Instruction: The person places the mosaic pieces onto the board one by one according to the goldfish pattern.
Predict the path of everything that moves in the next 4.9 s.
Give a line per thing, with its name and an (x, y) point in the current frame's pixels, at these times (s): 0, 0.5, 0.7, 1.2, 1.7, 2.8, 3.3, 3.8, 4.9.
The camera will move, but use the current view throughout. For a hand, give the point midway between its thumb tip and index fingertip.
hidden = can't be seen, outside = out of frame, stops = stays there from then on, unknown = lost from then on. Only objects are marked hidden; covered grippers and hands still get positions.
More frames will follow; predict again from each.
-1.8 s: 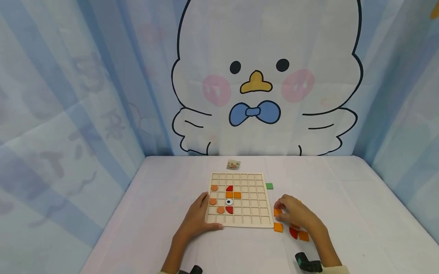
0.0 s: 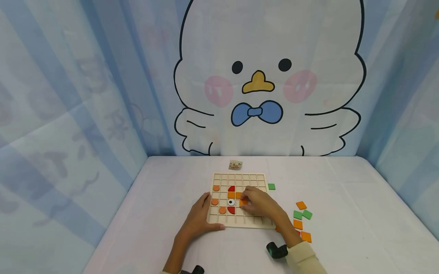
orange square tile: (278, 229) (278, 229) (278, 229) (278, 229) (278, 229) (278, 229) (278, 229) (281, 223) (274, 214)
right hand: (242, 203) (239, 202) (239, 202) (238, 202) (239, 202) (265, 204) (274, 220) (277, 221) (272, 213)

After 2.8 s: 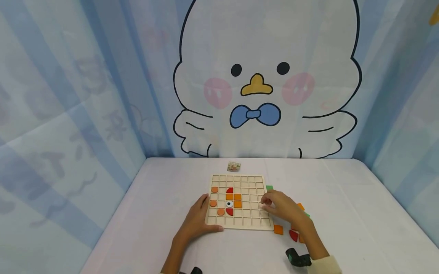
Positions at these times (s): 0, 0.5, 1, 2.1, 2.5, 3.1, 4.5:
orange square tile: (279, 230) (279, 230) (279, 224) (272, 215) (259, 213) (243, 212) (239, 212)
right hand: (263, 205) (272, 222) (275, 223) (270, 215) (257, 213) (241, 211) (237, 212)

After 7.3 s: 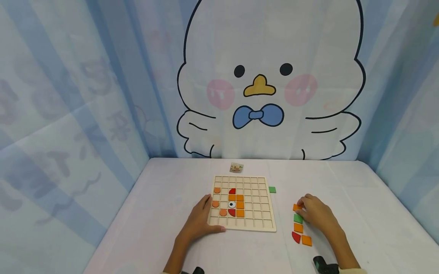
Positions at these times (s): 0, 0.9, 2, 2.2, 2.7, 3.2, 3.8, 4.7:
orange square tile: (297, 208) (272, 202) (250, 199) stops
right hand: (298, 211) (272, 203) (249, 199) (248, 199) (248, 198) (248, 198) (251, 198) (281, 206)

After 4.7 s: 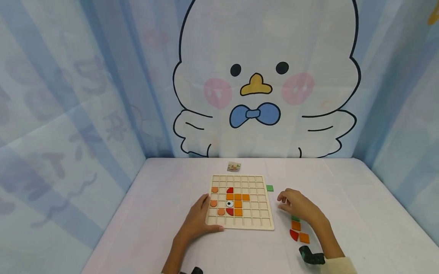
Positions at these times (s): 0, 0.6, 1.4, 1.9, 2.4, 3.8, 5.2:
orange square tile: (296, 226) (296, 226) (296, 229) (295, 225) (295, 222) (263, 208) (246, 204)
right hand: (278, 205) (290, 215) (294, 223) (293, 226) (292, 225) (262, 208) (244, 204)

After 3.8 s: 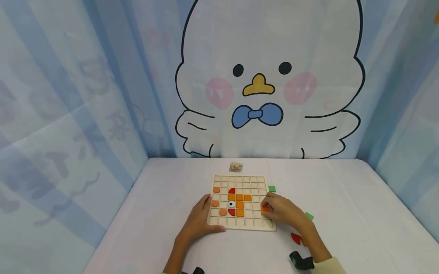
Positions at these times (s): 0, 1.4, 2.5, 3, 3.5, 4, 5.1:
orange square tile: (265, 209) (248, 204) stops
right hand: (263, 209) (246, 204) (247, 204) (257, 205) (273, 211) (292, 225) (303, 239)

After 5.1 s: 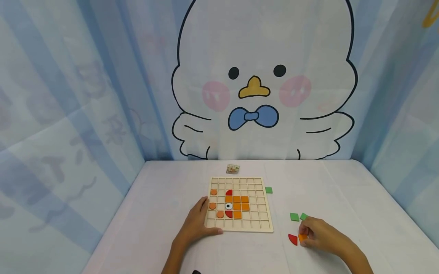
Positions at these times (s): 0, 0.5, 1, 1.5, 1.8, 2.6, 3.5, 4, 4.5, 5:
orange square tile: (303, 237) (302, 234) (298, 230) (290, 223) (280, 220) (259, 216) (246, 214) stops
right hand: (300, 239) (301, 236) (296, 231) (289, 225) (280, 220) (258, 215) (246, 214) (245, 215) (245, 215) (255, 206)

